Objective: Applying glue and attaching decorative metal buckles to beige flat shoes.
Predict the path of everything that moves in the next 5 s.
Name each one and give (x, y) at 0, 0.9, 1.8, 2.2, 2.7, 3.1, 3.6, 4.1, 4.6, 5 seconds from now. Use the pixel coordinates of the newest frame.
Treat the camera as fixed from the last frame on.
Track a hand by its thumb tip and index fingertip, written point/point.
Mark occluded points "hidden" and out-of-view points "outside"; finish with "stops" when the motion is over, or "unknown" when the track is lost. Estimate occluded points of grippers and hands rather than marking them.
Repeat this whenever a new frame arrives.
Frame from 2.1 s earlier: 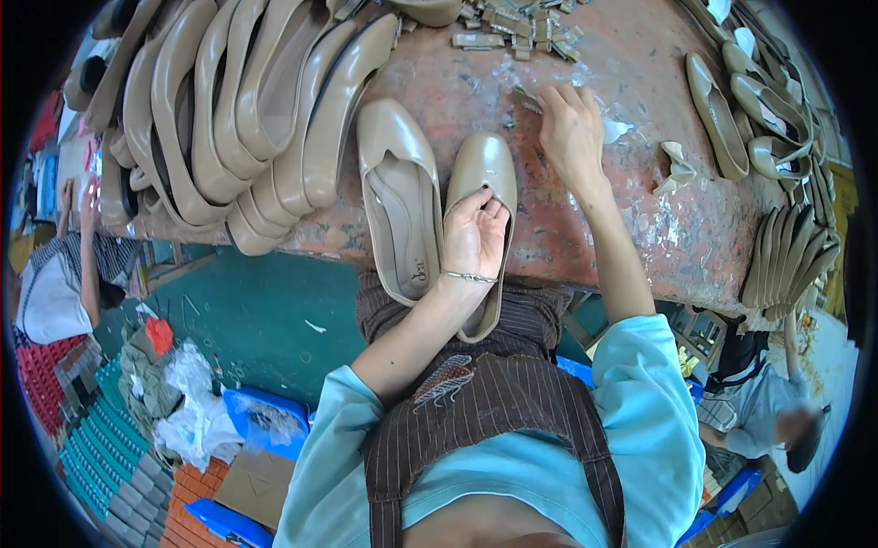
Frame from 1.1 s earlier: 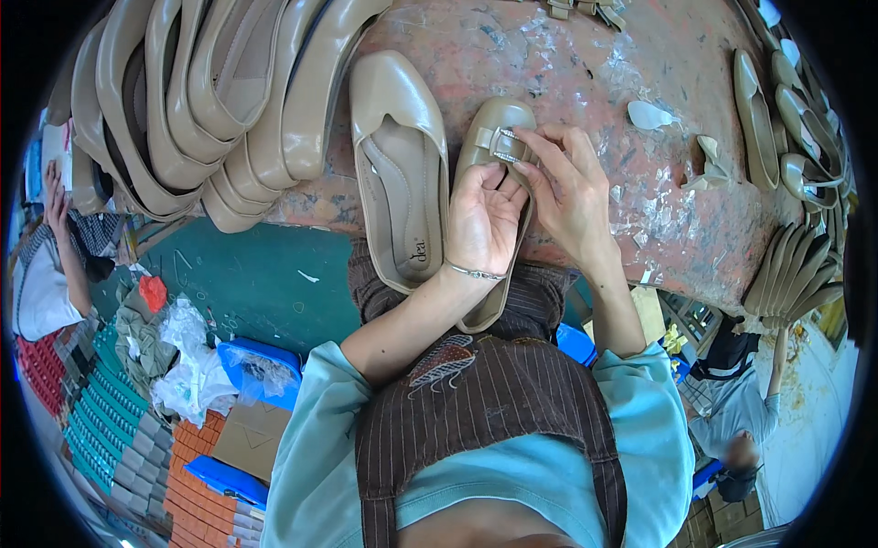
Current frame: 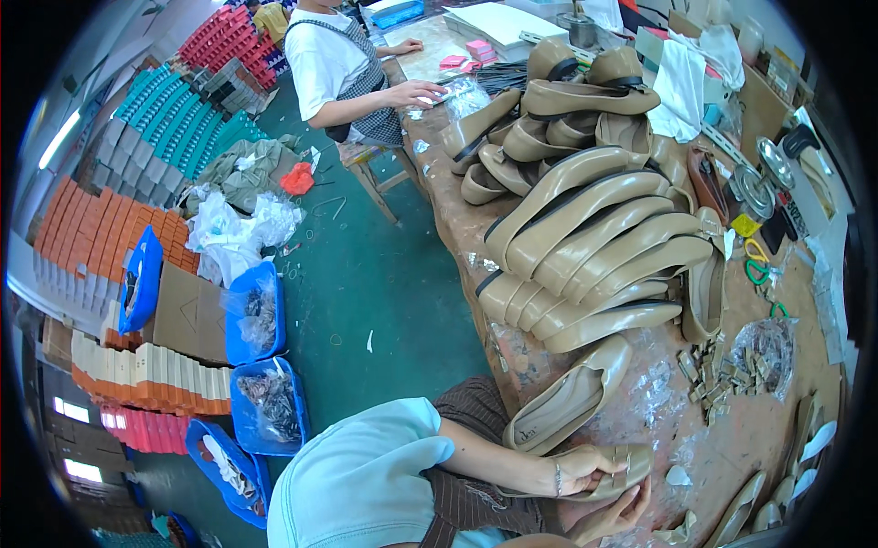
beige flat shoe: (569, 397) (569, 397) (577, 396) (560, 446) stops
small white glue bottle: (678, 475) (678, 475) (657, 492) (611, 472) (607, 459) (607, 456) (625, 468) (612, 459) (611, 455) (620, 463)
left hand: (623, 465)/(629, 461) (580, 59)/(555, 47) (600, 383)/(601, 372) (583, 449)/(596, 440) (584, 450)/(594, 443) (586, 451)/(593, 445) (585, 450)/(592, 443) (582, 451)/(589, 444) (587, 452)/(597, 444) (586, 451)/(597, 444)
right hand: (639, 486)/(649, 476) (634, 519)/(644, 519) (647, 483)/(656, 482) (596, 473)/(611, 469) (596, 463)/(606, 462) (596, 462)/(607, 460) (613, 473)/(624, 467) (602, 464)/(611, 461) (602, 464)/(611, 464) (611, 472)/(623, 465)

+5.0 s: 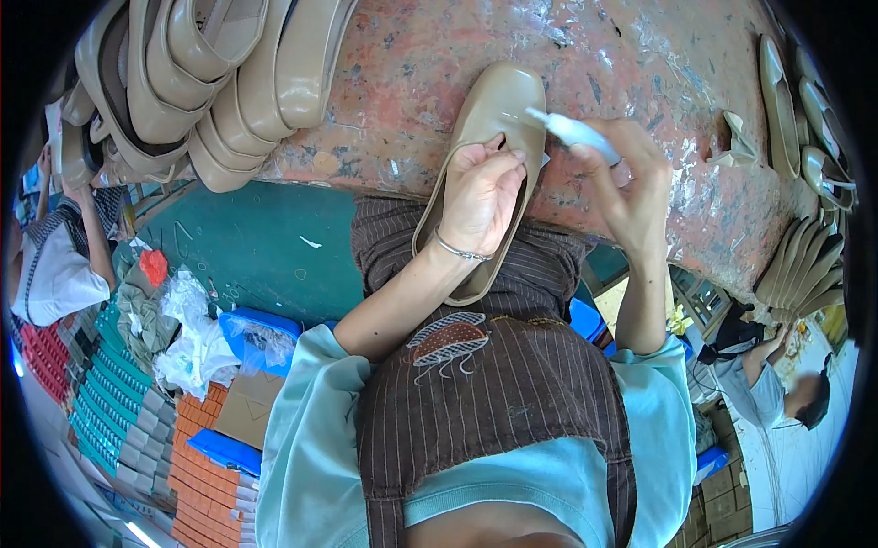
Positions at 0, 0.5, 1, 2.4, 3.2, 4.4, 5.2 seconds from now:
beige flat shoe: (219, 22) (219, 22) (219, 22) (219, 22) (219, 22) (219, 22) (477, 157)
small white glue bottle: (579, 134) (600, 50) (600, 50) (600, 50) (600, 50) (624, 137) (549, 105)
metal buckle on beige strap: hidden hidden (675, 28) (503, 114) hidden hidden hidden
left hand: (519, 151)/(521, 129) (506, 157)/(501, 140) (508, 151)/(499, 139) (501, 120)/(508, 113) unknown
right hand: (581, 147)/(588, 125) (603, 63)/(616, 44) (678, 41)/(680, 30) (528, 123)/(552, 108) (613, 103)/(625, 92) (598, 140)/(611, 119) (548, 120)/(552, 95)

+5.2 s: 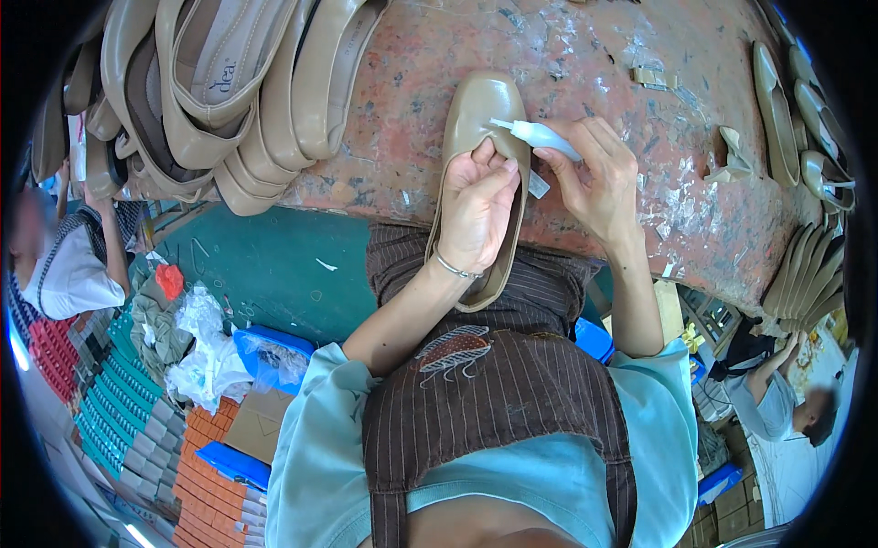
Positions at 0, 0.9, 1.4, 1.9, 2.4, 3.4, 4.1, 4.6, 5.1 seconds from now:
beige flat shoe: (224, 48) (224, 48) (224, 48) (224, 48) (224, 48) (224, 48) (224, 48) outside (485, 203)
small white glue bottle: (542, 137) (564, 122) (587, 103) (587, 103) (587, 103) (587, 103) (587, 103) (588, 103) (610, 155)
metal buckle on beige strap: (654, 78) (654, 78) (654, 78) (691, 119) (481, 121) (447, 148) hidden hidden hidden
left hand: (513, 162)/(512, 131) (509, 161)/(504, 133) (489, 159)/(489, 140) (489, 155)/(488, 143) (498, 152)/(508, 124) (429, 151)/(450, 125) unknown
right hand: (544, 150)/(547, 126) (568, 136)/(571, 110) (653, 104)/(648, 74) (700, 139)/(692, 125) (509, 115)/(506, 114) (568, 160)/(571, 159) (588, 146)/(632, 120) (567, 112)/(593, 90) (589, 150)/(597, 140)

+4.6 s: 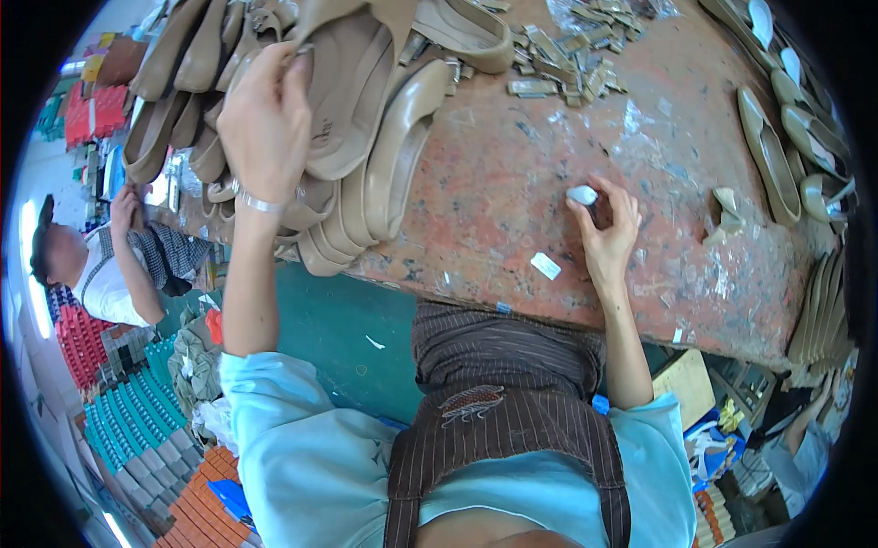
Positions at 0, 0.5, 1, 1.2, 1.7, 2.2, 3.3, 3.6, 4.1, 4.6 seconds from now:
beige flat shoe: (350, 75) (507, 282) (505, 277) stops
small white glue bottle: (582, 195) (597, 234) (557, 251) (554, 248) (537, 240) (528, 236) (562, 175) stops
metal buckle on beige strap: hidden hidden hidden hidden hidden hidden hidden hidden (647, 193) (508, 218)
left hand: (311, 70)/(304, 63) (476, 293)/(473, 278) (519, 265)/(517, 241) (519, 275)/(509, 237) (517, 253)/(516, 233) (520, 253)/(519, 229) (512, 260)/(504, 251) (513, 255)/(506, 242) (518, 254)/(506, 247) (519, 247)/(519, 226)
right hand: (574, 204)/(593, 182) (590, 234)/(596, 225) (561, 263)/(567, 243) (559, 261)/(565, 241) (546, 253)/(552, 234) (540, 248)/(547, 232) (576, 191)/(569, 164) (592, 96)/(597, 73) (651, 214)/(657, 187) (535, 237)/(515, 212)

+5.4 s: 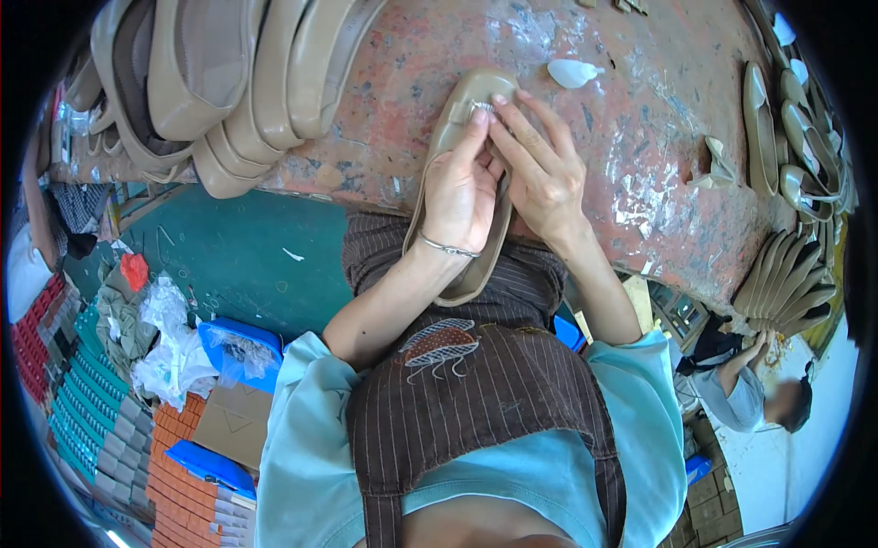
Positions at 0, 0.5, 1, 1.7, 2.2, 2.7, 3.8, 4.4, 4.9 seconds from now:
beige flat shoe: (206, 48) (206, 48) (206, 48) (322, 33) (481, 183) stops
small white glue bottle: (572, 73) (572, 73) (572, 73) (572, 73) (590, 115) (551, 142) (604, 104) (573, 67) (573, 67)
metal buckle on beige strap: (480, 114) (428, 177) hidden hidden hidden hidden hidden hidden hidden
left hand: (481, 125)/(490, 107) (329, 191)/(366, 114) unknown
right hand: (514, 148)/(494, 117) (544, 162)/(531, 149) (503, 162)/(490, 149) (561, 104)/(609, 80) (571, 117)/(581, 110) (546, 156)/(555, 136) (599, 117)/(602, 99) (646, 29)/(653, 12) (651, 118)/(665, 100)

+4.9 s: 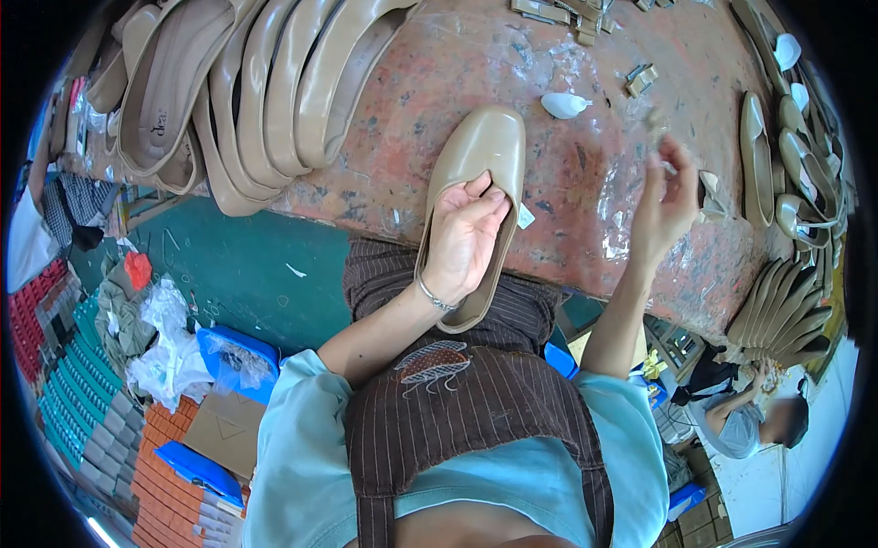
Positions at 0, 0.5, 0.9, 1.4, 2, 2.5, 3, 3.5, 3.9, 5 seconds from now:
beige flat shoe: (171, 75) (171, 75) (171, 75) (185, 55) (202, 31) (453, 193) (469, 220) stops
small white glue bottle: (564, 104) (564, 104) (564, 104) (564, 104) (564, 104) (570, 108) (579, 185) (549, 189) (543, 185) (539, 183)
metal buckle on beige strap: (658, 130) (495, 152) (487, 149) hidden hidden hidden hidden hidden hidden hidden
left hand: (490, 194)/(481, 185) (501, 193)/(506, 161) (489, 160)/(500, 155) unknown
right hand: (643, 153)/(658, 134) (516, 171)/(518, 142) (518, 176)/(520, 149) (601, 199)/(600, 186) (574, 147)/(614, 112) (551, 116)/(567, 99) (564, 186)/(575, 168) (539, 200)/(553, 180) (538, 194)/(548, 177) (538, 192)/(548, 180)

